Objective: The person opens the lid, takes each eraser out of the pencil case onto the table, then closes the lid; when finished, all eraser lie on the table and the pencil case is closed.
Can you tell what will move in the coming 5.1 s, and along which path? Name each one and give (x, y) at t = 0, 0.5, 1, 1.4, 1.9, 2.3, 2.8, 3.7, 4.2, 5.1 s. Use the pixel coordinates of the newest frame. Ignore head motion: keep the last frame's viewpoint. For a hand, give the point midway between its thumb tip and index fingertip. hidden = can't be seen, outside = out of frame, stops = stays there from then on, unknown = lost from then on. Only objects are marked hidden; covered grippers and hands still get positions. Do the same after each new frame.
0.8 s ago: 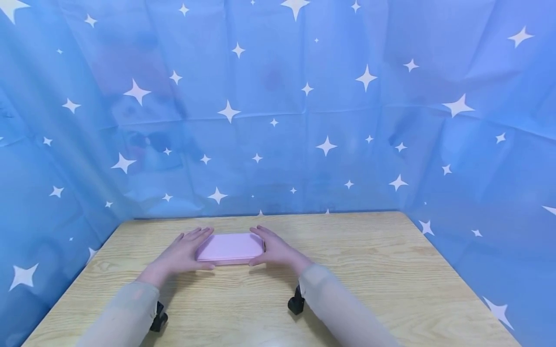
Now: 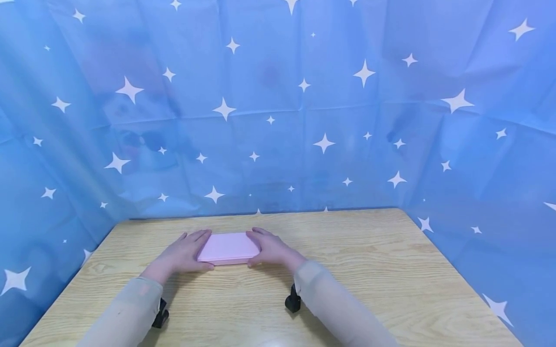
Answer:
left hand: (218, 249) (219, 250) (219, 250) (219, 249) (205, 238) (205, 236) (210, 219) (209, 237) (208, 246) unknown
right hand: (253, 247) (253, 249) (252, 249) (252, 244) (254, 229) (258, 222) (263, 236) (261, 244) (261, 244) (263, 236)

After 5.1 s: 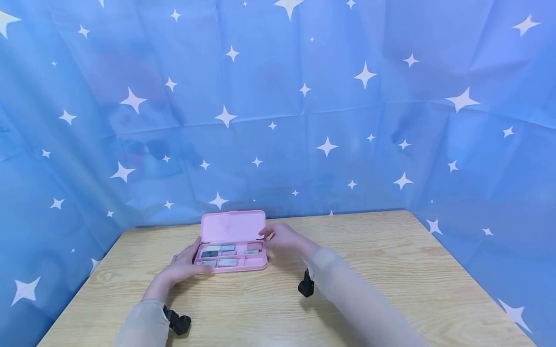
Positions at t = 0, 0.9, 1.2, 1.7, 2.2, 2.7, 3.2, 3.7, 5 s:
small gray-green eraser: (253, 252) (253, 252) (253, 252) (253, 252) (252, 251) (252, 251) (253, 246) (259, 240) (291, 241)
right hand: (268, 241) (258, 244) (258, 247) (257, 248) (258, 250) (259, 252) (259, 245) (266, 239) (299, 241)

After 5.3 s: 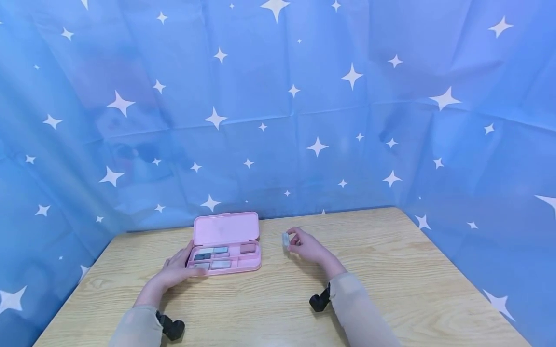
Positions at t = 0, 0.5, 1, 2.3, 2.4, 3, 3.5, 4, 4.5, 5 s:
pink eraser: (248, 248) (248, 248) (248, 248) (248, 248) (248, 248) (246, 249) (246, 249) (247, 248) (255, 241) (266, 238)
right hand: (293, 240) (294, 239) (292, 242) (258, 241) (255, 243) (252, 249) (251, 249) (252, 248) (256, 239) (271, 238)

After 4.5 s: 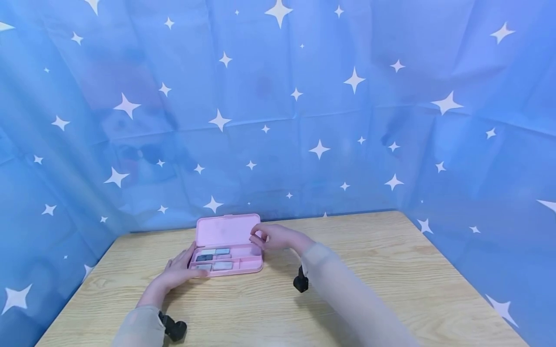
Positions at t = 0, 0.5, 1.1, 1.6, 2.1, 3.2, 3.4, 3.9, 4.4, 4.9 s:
pink eraser: (257, 242) (268, 240) (281, 239) (289, 237) (297, 236) (299, 240) stops
right hand: (258, 241) (273, 240) (287, 239) (295, 237) (304, 238) (305, 242) (304, 242) (304, 244) (304, 244) (303, 235)

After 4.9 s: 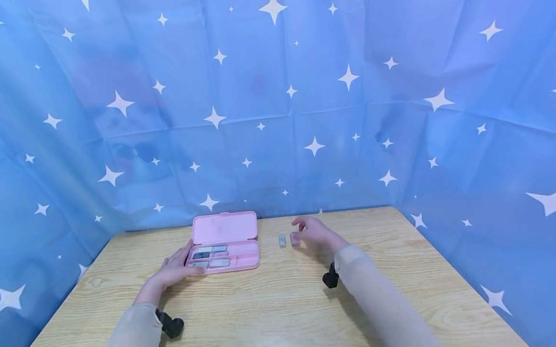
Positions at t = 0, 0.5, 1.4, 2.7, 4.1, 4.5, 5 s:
white rectangular eraser: (220, 263) (220, 263) (220, 263) (218, 263) (229, 249) (240, 246) (250, 246)
right hand: (299, 232) (273, 237) (232, 255) (228, 263) (234, 251) (244, 248) (256, 248)

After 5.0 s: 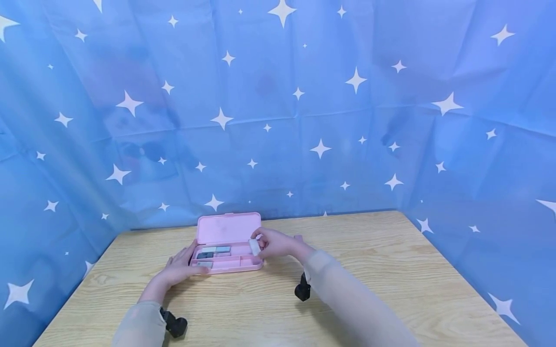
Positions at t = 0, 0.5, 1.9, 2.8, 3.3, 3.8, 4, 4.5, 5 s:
white rectangular eraser: (255, 247) (265, 243) (308, 233) (313, 237) stops
right hand: (260, 249) (270, 245) (314, 234) (319, 238) (318, 240) (318, 240) (318, 240) (316, 233) (290, 233)

